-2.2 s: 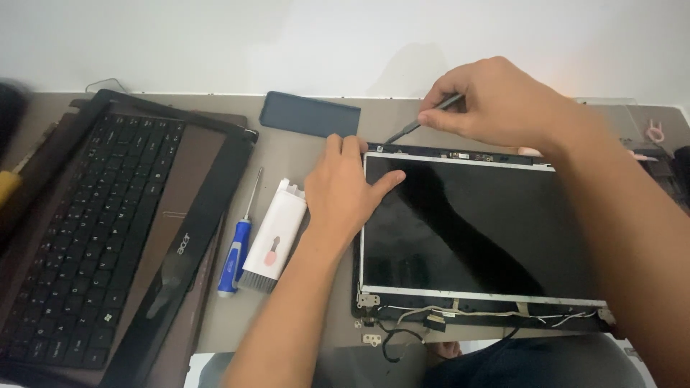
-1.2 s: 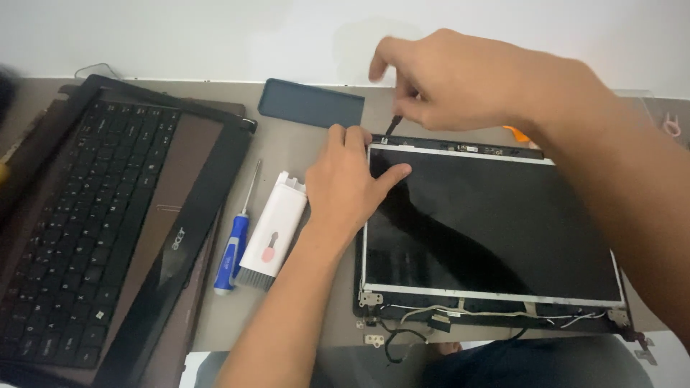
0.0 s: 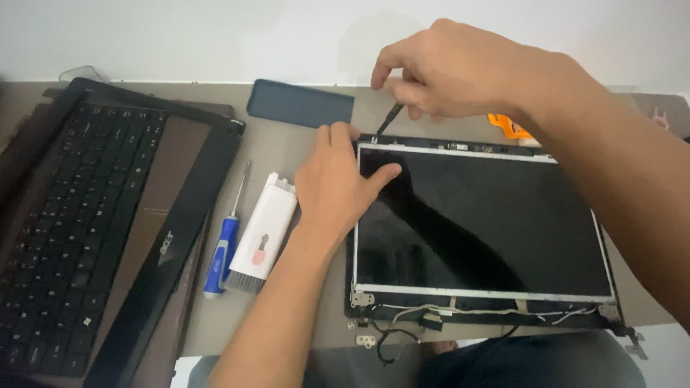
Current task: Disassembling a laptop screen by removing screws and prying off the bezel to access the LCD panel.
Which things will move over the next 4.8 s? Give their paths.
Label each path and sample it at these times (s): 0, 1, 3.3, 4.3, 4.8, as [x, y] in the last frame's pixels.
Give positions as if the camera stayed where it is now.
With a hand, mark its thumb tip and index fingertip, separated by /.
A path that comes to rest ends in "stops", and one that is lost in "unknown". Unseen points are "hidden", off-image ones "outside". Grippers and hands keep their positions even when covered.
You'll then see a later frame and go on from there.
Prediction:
gray precision screwdriver: [397, 108] [386, 110] [593, 226] stops
black Acer screen bezel: [166, 244] [166, 244] [72, 296] [530, 217] [581, 227]
white cleaning brush: [262, 234] [262, 234] [262, 234] [288, 219] [348, 223]
left hand: [391, 170]/[353, 139] [394, 172]/[356, 142] outside [312, 243]/[278, 211] [354, 266]/[337, 194]
right hand: [399, 80]/[387, 82] [391, 101]/[385, 85] [674, 246]/[612, 215] [686, 272]/[670, 218] outside

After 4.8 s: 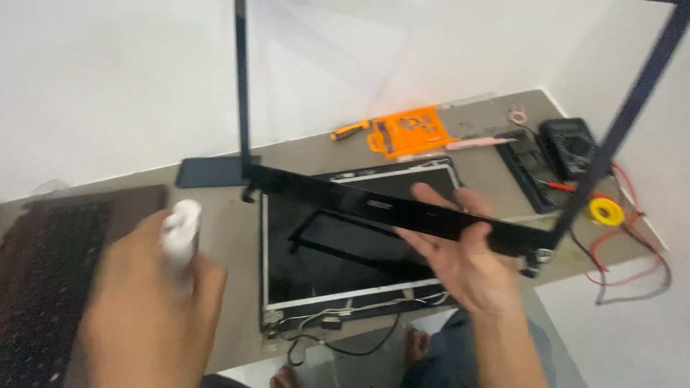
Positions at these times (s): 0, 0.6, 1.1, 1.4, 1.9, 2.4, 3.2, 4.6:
black Acer screen bezel: [379, 205] [400, 204] [385, 249] [374, 265] [347, 293] [390, 169] [392, 276] [375, 277]
white cleaning brush: [181, 242] [283, 210] [114, 162] outside outside [5, 155] [401, 233] [464, 258]
left hand: [190, 273]/[158, 224] [291, 233]/[248, 179] [129, 184]/[48, 109] outside [438, 62]/outside outside [401, 255]/[383, 208] [473, 276]/[447, 236]
right hand: [477, 225]/[460, 191] [542, 219]/[509, 172] [491, 234]/[468, 210] [470, 241]/[446, 227] [444, 273]/[414, 271] [407, 272]/[395, 237] [541, 292]/[553, 255] [517, 264]/[509, 279]

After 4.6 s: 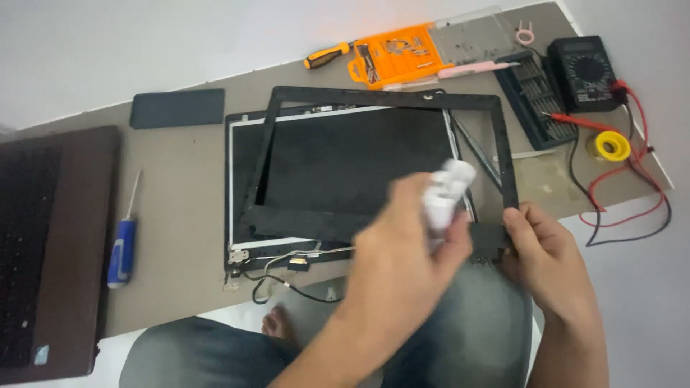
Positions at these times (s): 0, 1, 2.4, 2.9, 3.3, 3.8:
black Acer screen bezel: [361, 230] [373, 237] [377, 230] [368, 223] [371, 223] [393, 216]
white cleaning brush: [444, 202] [204, 155] [473, 50] [549, 83] [512, 63] [354, 165]
left hand: [456, 224]/[429, 178] [217, 172]/[185, 135] [460, 81]/[450, 33] [544, 108]/[524, 84] [519, 87]/[496, 70] [352, 164]/[347, 143]
right hand: [512, 214]/[502, 230] [506, 228]/[500, 251] [509, 218]/[508, 236] [509, 214]/[510, 231] [510, 217]/[506, 230] [548, 205]/[546, 218]

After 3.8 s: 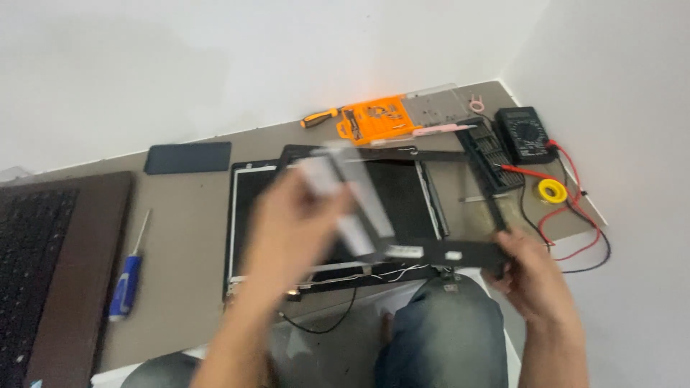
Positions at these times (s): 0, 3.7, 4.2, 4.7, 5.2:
black Acer screen bezel: [377, 249] [182, 153] [276, 208] [334, 241] [360, 257]
white cleaning brush: [347, 200] hidden [211, 212] stops
left hand: [347, 199]/[341, 183] outside unknown

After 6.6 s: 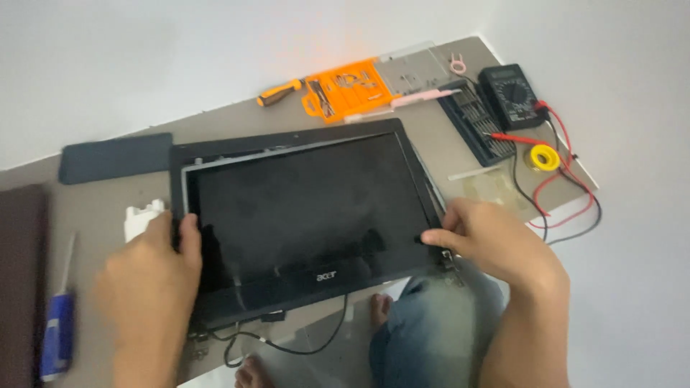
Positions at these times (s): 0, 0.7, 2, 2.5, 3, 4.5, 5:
black Acer screen bezel: [327, 276] [321, 283] [307, 294] [316, 290] [325, 291] [324, 285] [325, 280]
left hand: [183, 225]/[163, 233] [161, 264]/[146, 244] [161, 266]/[152, 231] [242, 206]/[201, 163] [240, 196]/[198, 167] [267, 190]/[244, 155] [266, 194]/[242, 152]
right hand: [427, 240]/[452, 243] [431, 235]/[453, 242] [410, 215]/[405, 189] [325, 182]/[331, 134] [312, 183]/[318, 137] [327, 177]/[342, 130] [397, 191]/[390, 141]

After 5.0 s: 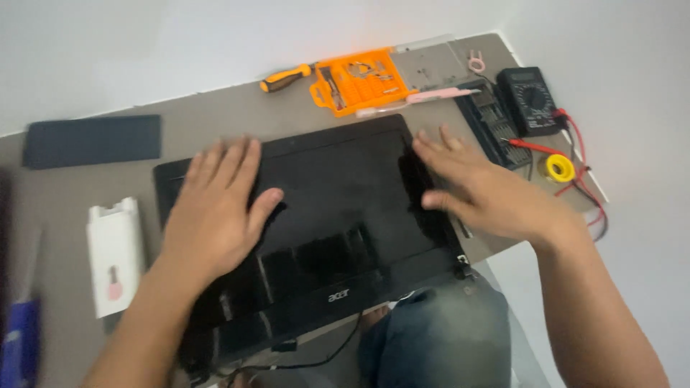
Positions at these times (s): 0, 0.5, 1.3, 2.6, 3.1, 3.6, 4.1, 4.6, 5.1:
black Acer screen bezel: [339, 295] [343, 296] [343, 289] [350, 311] [351, 312] [352, 309] [342, 307] [347, 305] [340, 315]
black display cable: [296, 366] [296, 366] [296, 366] [296, 366] [296, 366] [249, 366] [271, 379] outside outside
left hand: [276, 193]/[250, 142] [281, 191]/[253, 146] [282, 189]/[255, 147] [344, 348]/[328, 325] [351, 371]/[360, 340] [341, 367]/[331, 359] outside outside outside
right hand: [425, 202]/[417, 145] [430, 222]/[420, 159] [424, 285]/[404, 219] [422, 320]/[398, 280] [415, 333]/[410, 288] [420, 333]/[411, 287] [415, 331]/[400, 279] [414, 325]/[402, 279] [408, 337]/[396, 287]

